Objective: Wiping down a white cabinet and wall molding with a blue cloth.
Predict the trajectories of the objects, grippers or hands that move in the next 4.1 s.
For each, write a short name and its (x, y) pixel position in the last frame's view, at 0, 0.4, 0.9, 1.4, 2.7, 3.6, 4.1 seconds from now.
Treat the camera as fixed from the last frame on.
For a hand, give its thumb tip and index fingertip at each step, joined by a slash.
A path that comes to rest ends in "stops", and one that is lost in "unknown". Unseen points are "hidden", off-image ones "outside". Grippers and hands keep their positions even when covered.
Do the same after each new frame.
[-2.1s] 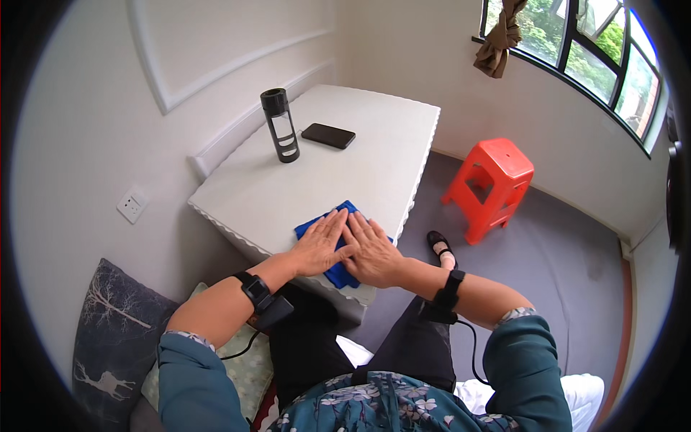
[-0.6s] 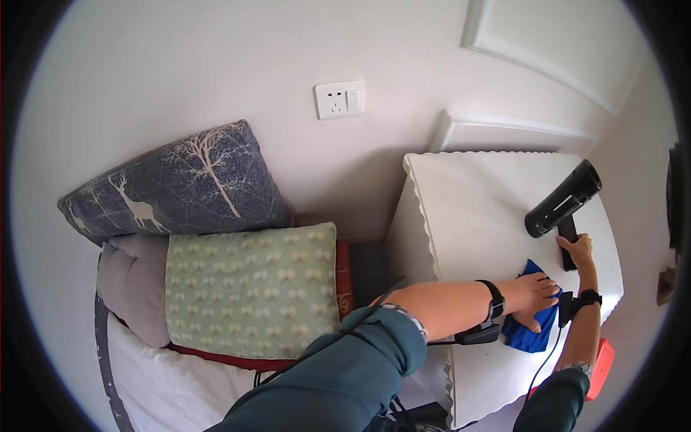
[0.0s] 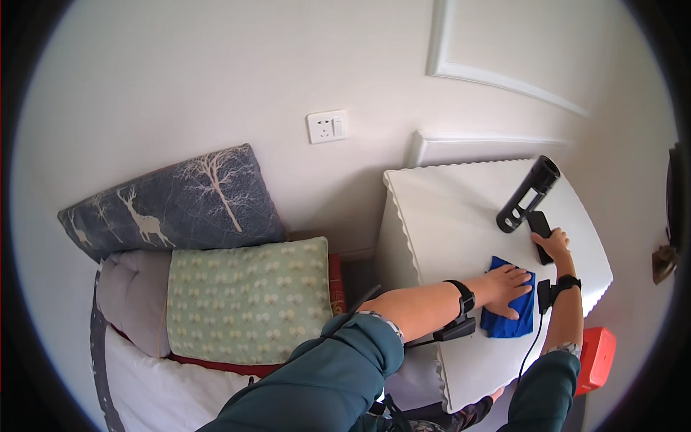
blue cloth: (509, 298) (496, 287) (482, 288) (498, 298) (525, 292) (476, 311) (519, 301)
black smartphone: (542, 237) (532, 222) stops
left hand: (514, 317)/(528, 285) (506, 302)/(517, 269) (477, 293)/(494, 265) (475, 301)/(501, 274) unknown
right hand: (532, 239)/(556, 232) (508, 297)/(525, 274) (481, 311)/(503, 293) (494, 309)/(516, 297) (515, 297)/(537, 287) (469, 329)/(494, 305) (520, 318)/(537, 295)

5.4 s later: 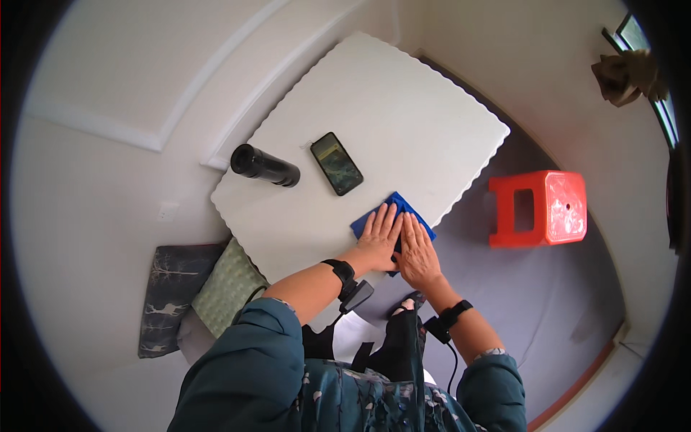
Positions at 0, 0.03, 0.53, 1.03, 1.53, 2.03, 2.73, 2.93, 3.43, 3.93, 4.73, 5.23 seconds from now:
blue cloth: (394, 230) (393, 229) (389, 226) (389, 225) (430, 183) (446, 159) (446, 151) (444, 149) (444, 143) (444, 138) (441, 143) (447, 142)
left hand: (399, 263)/(399, 214) (399, 262)/(398, 212) (391, 260)/(392, 208) (391, 259)/(390, 207) (441, 214)/(428, 163) (469, 190)/(438, 143) (480, 170)/(435, 137) (473, 163)/(431, 142) (472, 157)/(430, 133) (475, 148)/(432, 122) (462, 152)/(423, 131) (452, 143)/(428, 130)
right hand: (395, 252)/(404, 222) (396, 251)/(404, 220) (392, 249)/(401, 216) (392, 248)/(398, 215) (439, 205)/(438, 170) (458, 174)/(448, 142) (464, 163)/(443, 137) (466, 156)/(439, 133) (468, 152)/(440, 133) (471, 143)/(441, 126) (457, 143)/(433, 126) (464, 148)/(441, 126)

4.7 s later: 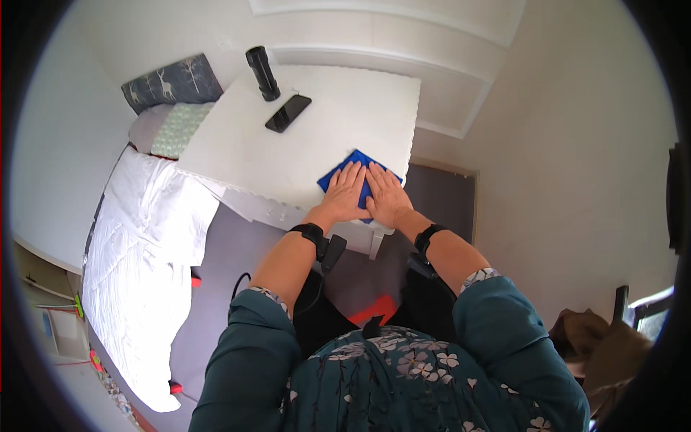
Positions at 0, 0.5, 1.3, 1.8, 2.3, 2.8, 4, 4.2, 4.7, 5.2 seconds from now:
blue cloth: (360, 185) (364, 191) (361, 194) (376, 158) (389, 113) (384, 98) (361, 173) (360, 168) (369, 122) (352, 85)
left hand: (367, 214)/(361, 166) (367, 197)/(367, 172) (366, 203)/(363, 176) (379, 167)/(376, 142) (391, 115)/(390, 99) (388, 98)/(384, 85) (368, 178)/(360, 154) (368, 173)/(358, 150) (372, 123)/(369, 107) unknown
right hand: (367, 199)/(369, 169) (366, 207)/(374, 176) (365, 211)/(372, 179) (379, 172)/(385, 145) (390, 122)/(397, 103) (391, 99)/(394, 86) (371, 181)/(376, 158) (371, 177)/(374, 153) (375, 126)/(382, 110) (358, 86)/(361, 74)

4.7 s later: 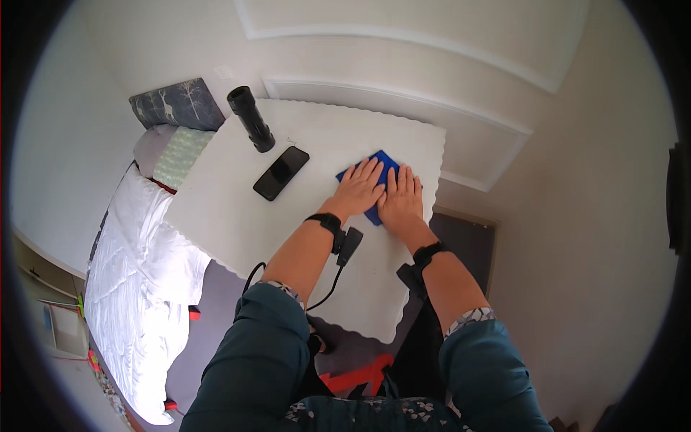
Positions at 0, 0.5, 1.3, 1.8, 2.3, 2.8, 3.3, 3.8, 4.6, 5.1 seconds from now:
blue cloth: (377, 185) (360, 133) (338, 201) (329, 262) (364, 267) (381, 216) (373, 237) (303, 240) (267, 253) (334, 277)
right hand: (383, 191)/(393, 169) (367, 135)/(371, 117) (346, 207)/(349, 182) (338, 271)/(339, 242) (374, 280)/(378, 249) (392, 224)/(399, 199) (383, 246)/(388, 218) (312, 248)/(315, 220) (275, 262)/(275, 236) unknown

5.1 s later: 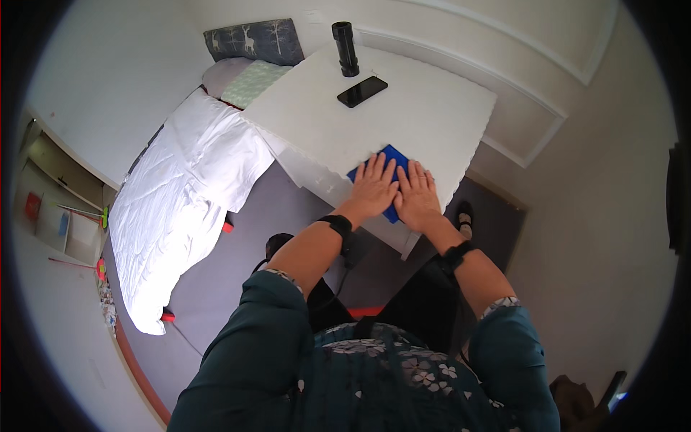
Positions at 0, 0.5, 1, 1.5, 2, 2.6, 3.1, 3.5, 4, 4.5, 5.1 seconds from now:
blue cloth: (389, 181) (405, 202) (369, 185) (346, 169) (399, 213) (369, 198) (378, 219) (376, 216) (381, 223) (361, 215) (355, 216)
left hand: (395, 184)/(390, 161) (414, 212)/(404, 184) (377, 196)/(357, 173) (350, 182)/(341, 170) (423, 232)/(401, 210) (396, 211)/(366, 197) (396, 226)/(381, 217) (370, 217)/(377, 219) (370, 226)/(388, 227) (351, 218)/(363, 216) (367, 217)/(367, 218)

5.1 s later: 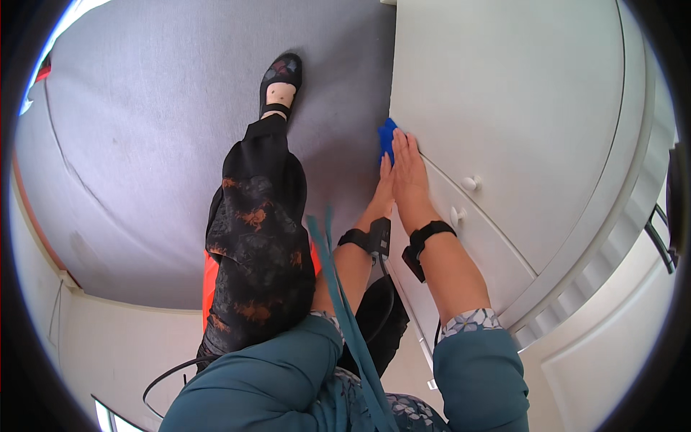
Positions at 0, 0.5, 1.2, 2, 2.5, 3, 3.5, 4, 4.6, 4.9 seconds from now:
blue cloth: (391, 144) (363, 163) (489, 84) (458, 25) (549, 58) (512, 8) (465, 41) (509, 139) (456, 240) (430, 282)
left hand: (402, 172)/(394, 154) (384, 196)/(373, 169) (501, 140)/(486, 93) (468, 58)/(443, 34) (554, 117)/(540, 60) (532, 68)/(500, 17) (483, 85)/(452, 52) (501, 188)/(497, 145) (442, 270)/(453, 246) (425, 303)/(430, 286)
right hand: (399, 179)/(392, 149) (376, 196)/(362, 171) (489, 135)/(502, 90) (475, 71)/(470, 31) (557, 139)/(566, 91) (528, 74)/(534, 34) (477, 102)/(480, 65) (490, 215)/(508, 179) (440, 287)/(456, 267) (418, 318)/(431, 300)

